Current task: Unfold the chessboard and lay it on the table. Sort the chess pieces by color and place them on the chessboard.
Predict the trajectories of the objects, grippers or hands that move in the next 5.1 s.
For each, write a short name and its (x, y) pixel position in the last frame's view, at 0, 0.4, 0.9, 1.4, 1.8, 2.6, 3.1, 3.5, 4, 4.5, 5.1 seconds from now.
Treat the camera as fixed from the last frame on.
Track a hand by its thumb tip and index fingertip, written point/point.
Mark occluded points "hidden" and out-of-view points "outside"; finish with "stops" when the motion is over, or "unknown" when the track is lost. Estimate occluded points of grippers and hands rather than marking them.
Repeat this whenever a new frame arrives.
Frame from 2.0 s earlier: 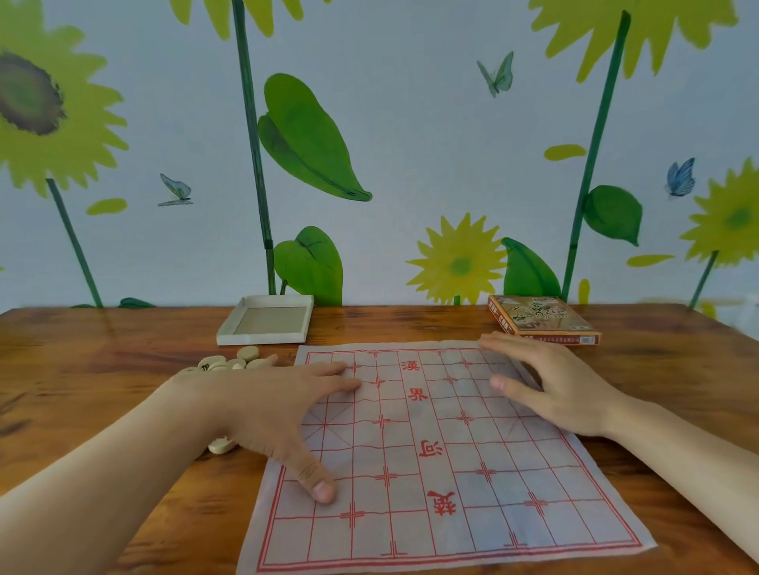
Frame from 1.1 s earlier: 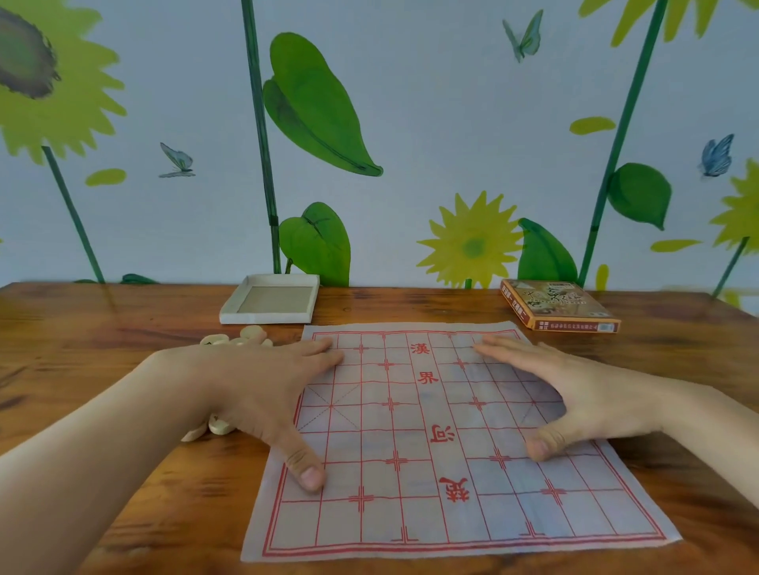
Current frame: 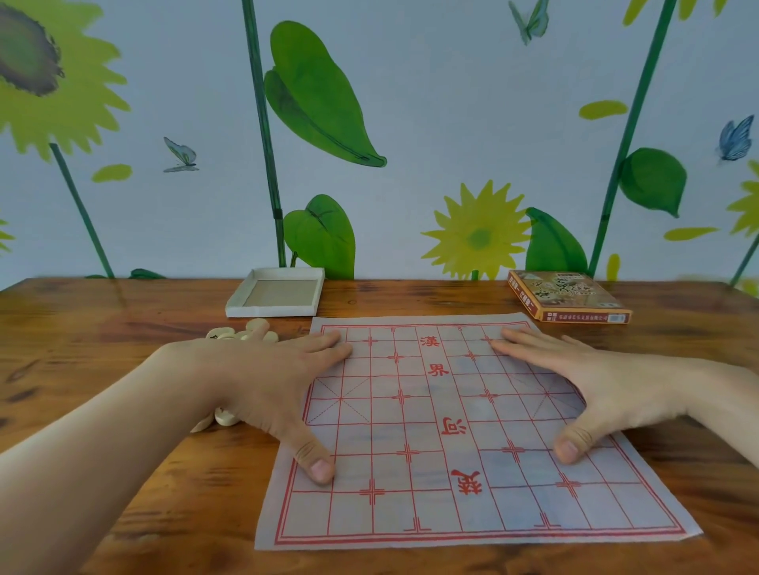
wooden red cannon piece: hidden hidden hidden hidden hidden (42, 445) (85, 453) (73, 456) stops
wooden black soldier piece: hidden hidden hidden hidden (248, 391) (214, 399) (183, 425) stops
wooden black soldier piece: hidden hidden hidden hidden hidden hidden hidden (264, 371) (268, 384) (271, 392) (271, 392)
left hand: (326, 463)/(356, 338) (325, 452)/(358, 334) (329, 441)/(360, 328) (334, 376)/(347, 313) (228, 380)/(252, 336) (168, 441)/(153, 411) (177, 413)/(183, 418) (155, 383)/(189, 356) (177, 380)/(199, 366) (141, 393)/(151, 394) (194, 402)/(213, 371)
right hand: (553, 449)/(489, 335) (541, 452)/(487, 338) (555, 440)/(486, 332) (482, 430)/(440, 329) (301, 389)/(293, 350) (239, 407)/(233, 386) (257, 372)/(249, 367) (260, 376)/(239, 366) (260, 364)/(247, 375) (279, 367)/(254, 354) (277, 358)/(264, 360)

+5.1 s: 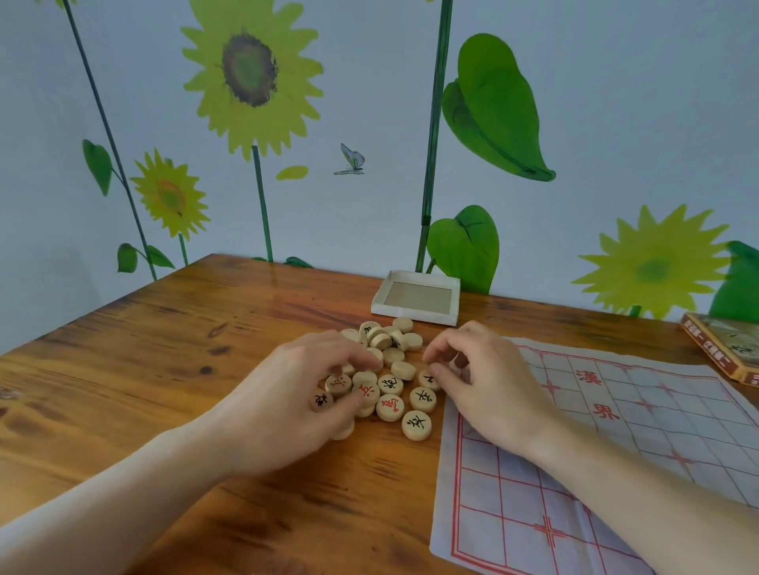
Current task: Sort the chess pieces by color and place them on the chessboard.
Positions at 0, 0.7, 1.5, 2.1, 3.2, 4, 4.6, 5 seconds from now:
wooden red soldier piece: (366, 392) (369, 447) (366, 463) stops
left hand: (367, 391)/(384, 365) (386, 469)/(367, 449) (320, 356)/(327, 351) (322, 364)/(338, 353) (340, 361)/(355, 350) (325, 365)/(340, 359) (336, 346)/(349, 341) (333, 349)/(346, 356)
right hand: (429, 363)/(418, 362) (355, 397)/(351, 385) (361, 373)/(352, 362) (346, 402)/(356, 385) (368, 361)/(363, 354) (357, 358)/(349, 347) (362, 347)/(355, 336) (354, 343)/(342, 327)

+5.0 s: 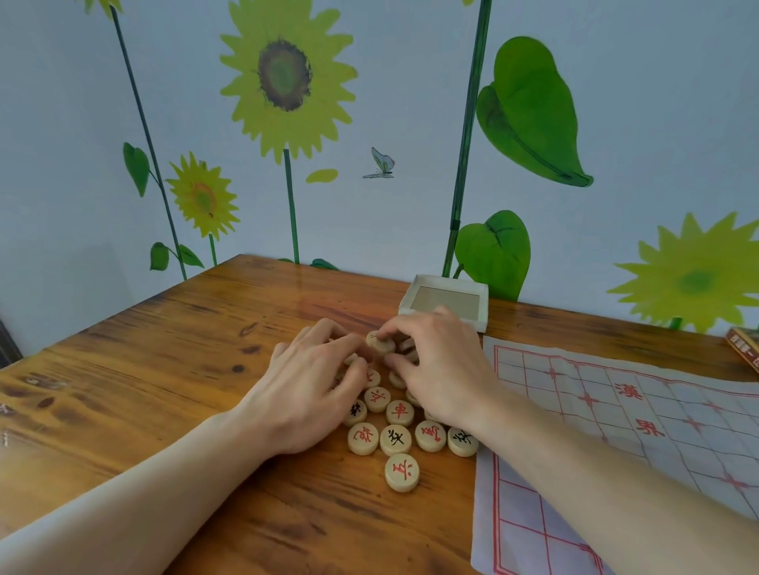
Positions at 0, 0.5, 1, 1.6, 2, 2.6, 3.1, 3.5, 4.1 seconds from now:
left hand: (365, 353)/(376, 360) (341, 349)/(352, 342) (358, 355)/(372, 328) (372, 373)/(391, 348) (370, 372)/(390, 344) (370, 376)/(388, 340) (373, 371)/(390, 343) (387, 338)/(401, 314) (394, 341)/(400, 335)
right hand: (384, 347)/(372, 331) (378, 344)/(374, 339) (401, 329)/(387, 320) (390, 354)/(383, 358) (379, 353)/(373, 352) (369, 367)/(371, 371) (433, 344)/(409, 328) (411, 341)/(403, 334) (410, 357)/(410, 344)

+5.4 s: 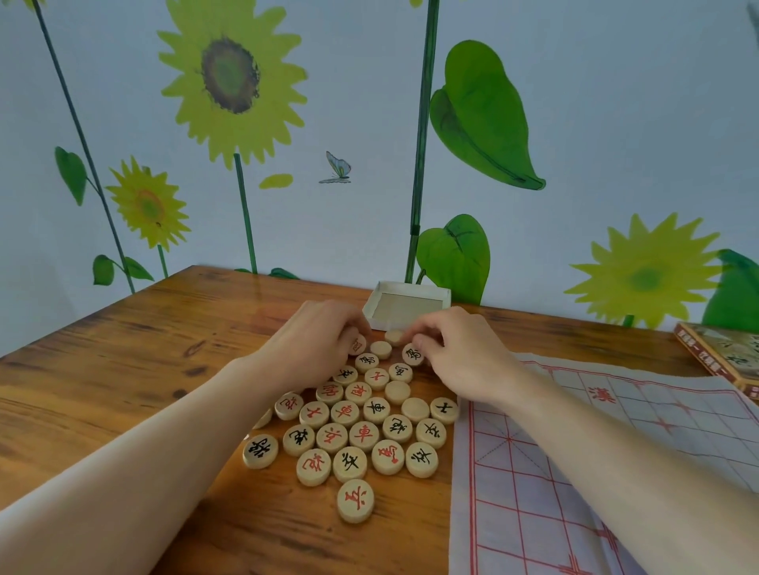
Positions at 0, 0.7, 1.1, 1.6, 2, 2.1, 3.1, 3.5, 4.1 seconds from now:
left hand: (355, 323)/(370, 326) (394, 346)/(393, 343) (383, 329)/(392, 332) (377, 322)/(388, 324) (394, 379)/(413, 382) (396, 386)/(413, 385) (402, 379)/(409, 375) (392, 380)/(397, 388) (391, 357)/(389, 341)
right hand: (413, 333)/(397, 332) (410, 339)/(391, 342) (401, 344)/(396, 338) (409, 330)/(398, 331) (419, 334)/(403, 343) (415, 342)/(404, 348) (406, 424)/(418, 397) (402, 400)/(406, 396) (422, 372)/(415, 331)

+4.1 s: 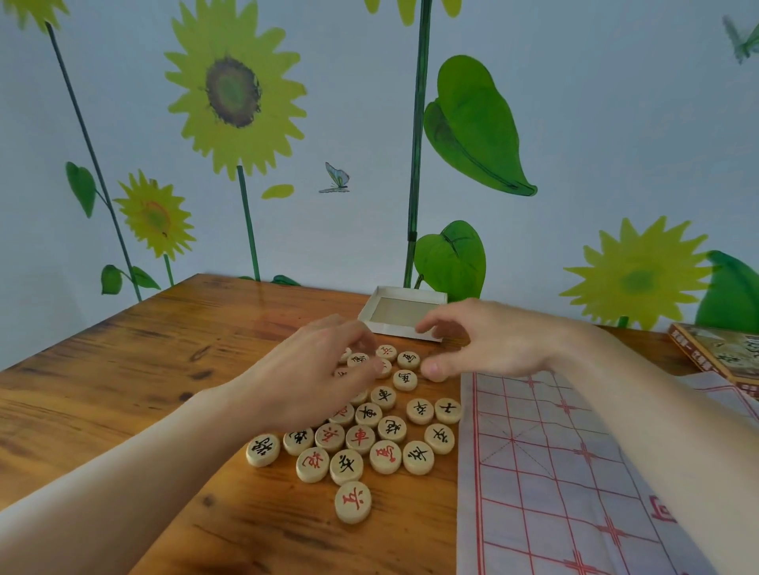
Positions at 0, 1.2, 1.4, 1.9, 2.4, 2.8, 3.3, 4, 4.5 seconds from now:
white chessboard sheet with red grid: (640, 467) (640, 467) (640, 467) (651, 474) (595, 455) (585, 453) stops
wooden red soldier piece: (352, 502) (327, 418) stops
left hand: (387, 358)/(386, 343) (365, 442)/(352, 321) (373, 442)/(360, 317) (550, 520)/(530, 414) (497, 533)/(488, 420) (499, 536)/(488, 426) (501, 541)/(489, 429) (494, 504)/(490, 427) (374, 412)/(392, 388)
right hand: (418, 373)/(412, 334) (328, 401)/(344, 339) (340, 373)/(348, 332) (654, 446)/(587, 384) (742, 513)/(680, 433) (670, 374)/(655, 352) (662, 371)/(671, 369) (523, 442)/(514, 410) (407, 403)/(415, 384)

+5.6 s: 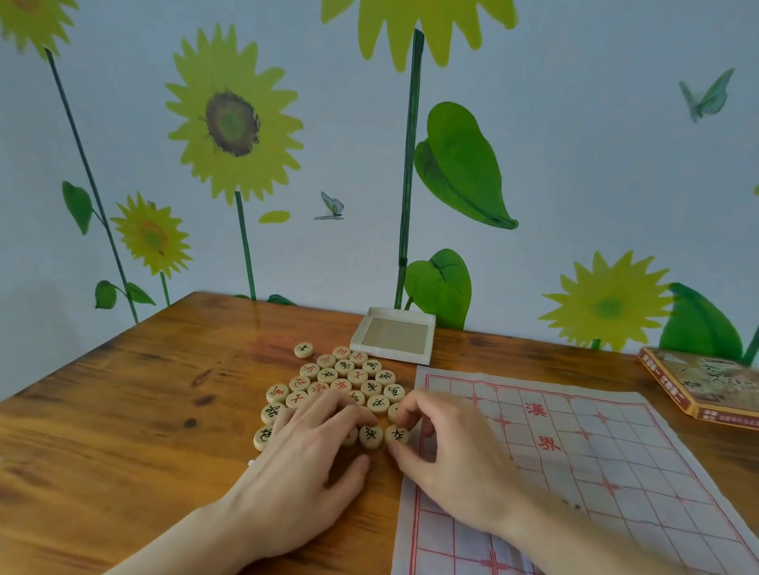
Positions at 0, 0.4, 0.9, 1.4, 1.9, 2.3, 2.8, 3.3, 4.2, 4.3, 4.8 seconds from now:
left hand: (373, 455)/(386, 420) (363, 448)/(376, 401) (384, 444)/(404, 425) (408, 445)/(420, 440) (412, 408)/(419, 411) (407, 379)/(422, 376) (396, 396)/(412, 393) (390, 370)/(403, 366) (383, 370)/(405, 374) (390, 372)/(410, 372) (366, 390)/(397, 384)
right hand: (385, 441)/(396, 428) (385, 439)/(394, 428) (418, 391)/(411, 409) (429, 385)/(426, 410) (426, 386)/(419, 408) (426, 386)/(421, 408) (416, 392)/(413, 414) (411, 400)/(411, 420) (405, 408)/(403, 424) stops

